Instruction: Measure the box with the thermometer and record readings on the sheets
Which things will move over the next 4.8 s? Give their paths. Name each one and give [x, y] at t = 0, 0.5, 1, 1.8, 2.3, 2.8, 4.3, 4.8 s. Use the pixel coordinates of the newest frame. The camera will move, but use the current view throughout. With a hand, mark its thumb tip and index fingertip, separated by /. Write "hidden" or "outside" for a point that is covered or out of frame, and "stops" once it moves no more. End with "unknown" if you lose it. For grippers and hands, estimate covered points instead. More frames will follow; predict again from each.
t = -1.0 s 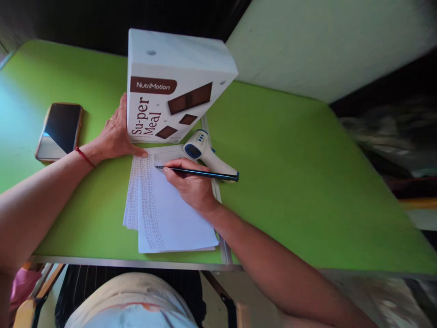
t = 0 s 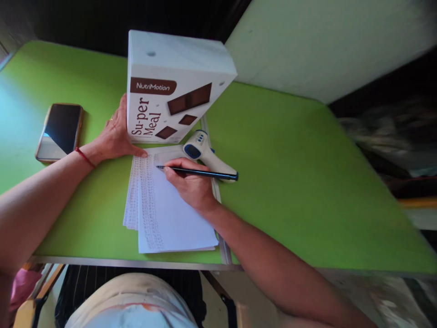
white Super Meal box: [174, 88] [174, 88] [174, 88] [174, 88] [174, 88] [174, 88] [155, 93] [158, 97]
white and blue infrared thermometer: [206, 153] [206, 153] [206, 153] [206, 153] [206, 153] [206, 153] [189, 149] [179, 151]
black pen: [198, 172] [198, 171] [199, 171] [201, 171] [201, 171] [202, 170] [177, 201] [177, 201]
left hand: [148, 159]/[142, 100] [146, 160]/[142, 99] [147, 160]/[143, 99] [146, 159]/[141, 98] [145, 160]/[140, 103] [146, 158]/[139, 104] [140, 123]/[132, 120] [142, 129]/[134, 122]
right hand: [164, 168]/[162, 171] [165, 168]/[164, 171] [165, 168]/[164, 171] [168, 168]/[167, 172] [168, 166]/[166, 170] [168, 166]/[166, 169] [177, 158]/[176, 167] [167, 159]/[168, 167]

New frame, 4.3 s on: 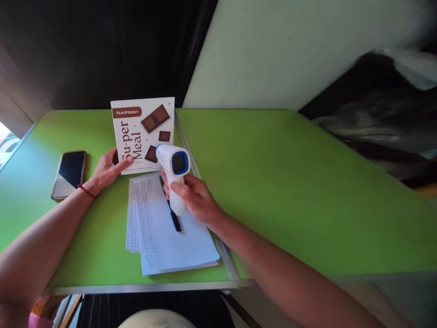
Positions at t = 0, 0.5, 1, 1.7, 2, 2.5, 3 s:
white and blue infrared thermometer: [175, 173] [168, 176] [167, 178] [168, 178] [168, 177] [168, 178] [181, 171]
right hand: [167, 181]/[170, 189] [159, 184]/[164, 190] [158, 185]/[163, 192] [159, 185]/[164, 191] [158, 185]/[163, 190] [158, 185]/[163, 190] [173, 179]/[178, 180]

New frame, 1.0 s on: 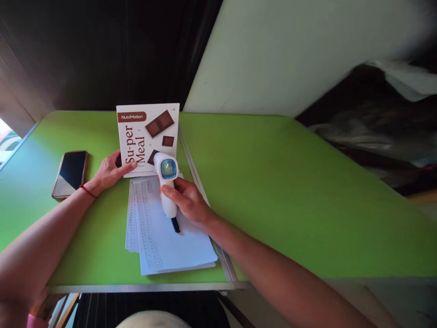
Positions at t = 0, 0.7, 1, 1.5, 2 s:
white and blue infrared thermometer: [167, 179] [168, 179] [168, 179] [168, 179] [182, 173]
right hand: [158, 187]/[163, 193] [160, 187]/[164, 192] [159, 187]/[163, 192] [159, 187]/[163, 192] [173, 181]/[178, 182]

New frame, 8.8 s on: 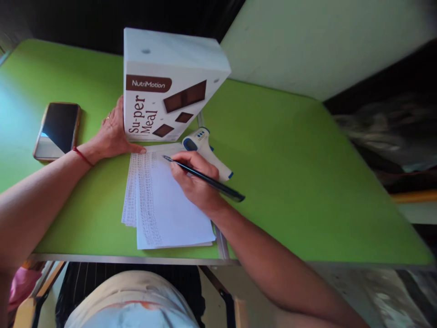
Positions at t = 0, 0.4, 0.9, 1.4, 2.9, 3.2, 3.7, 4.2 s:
white Super Meal box: [169, 87] [166, 88] [157, 84] [153, 89] [156, 93] stops
white and blue infrared thermometer: [203, 150] [203, 150] [197, 144] [187, 148] [182, 151] stops
black pen: [204, 179] [179, 182] [184, 201] stops
right hand: [171, 163]/[167, 164] [181, 163]/[162, 163] [194, 156]/[198, 154] [172, 158]/[171, 161] [164, 158]/[166, 164] stops

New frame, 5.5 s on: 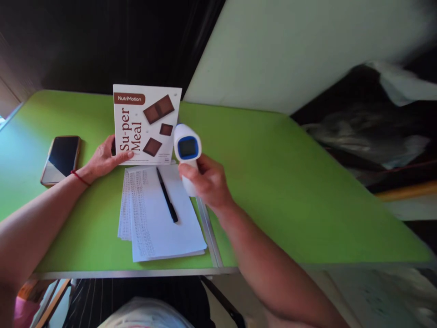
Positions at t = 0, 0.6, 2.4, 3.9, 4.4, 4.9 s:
white Super Meal box: [145, 124] [146, 125] [157, 121] stops
white and blue infrared thermometer: [188, 156] [183, 165] [190, 170] stops
black pen: [167, 195] [167, 195] [183, 191] [187, 192] stops
left hand: [135, 155]/[127, 141] [136, 155]/[128, 138] [138, 183]/[139, 140] unknown
right hand: [175, 166]/[181, 171] [181, 175]/[189, 174] [153, 188]/[158, 191] [157, 187]/[161, 191] stops

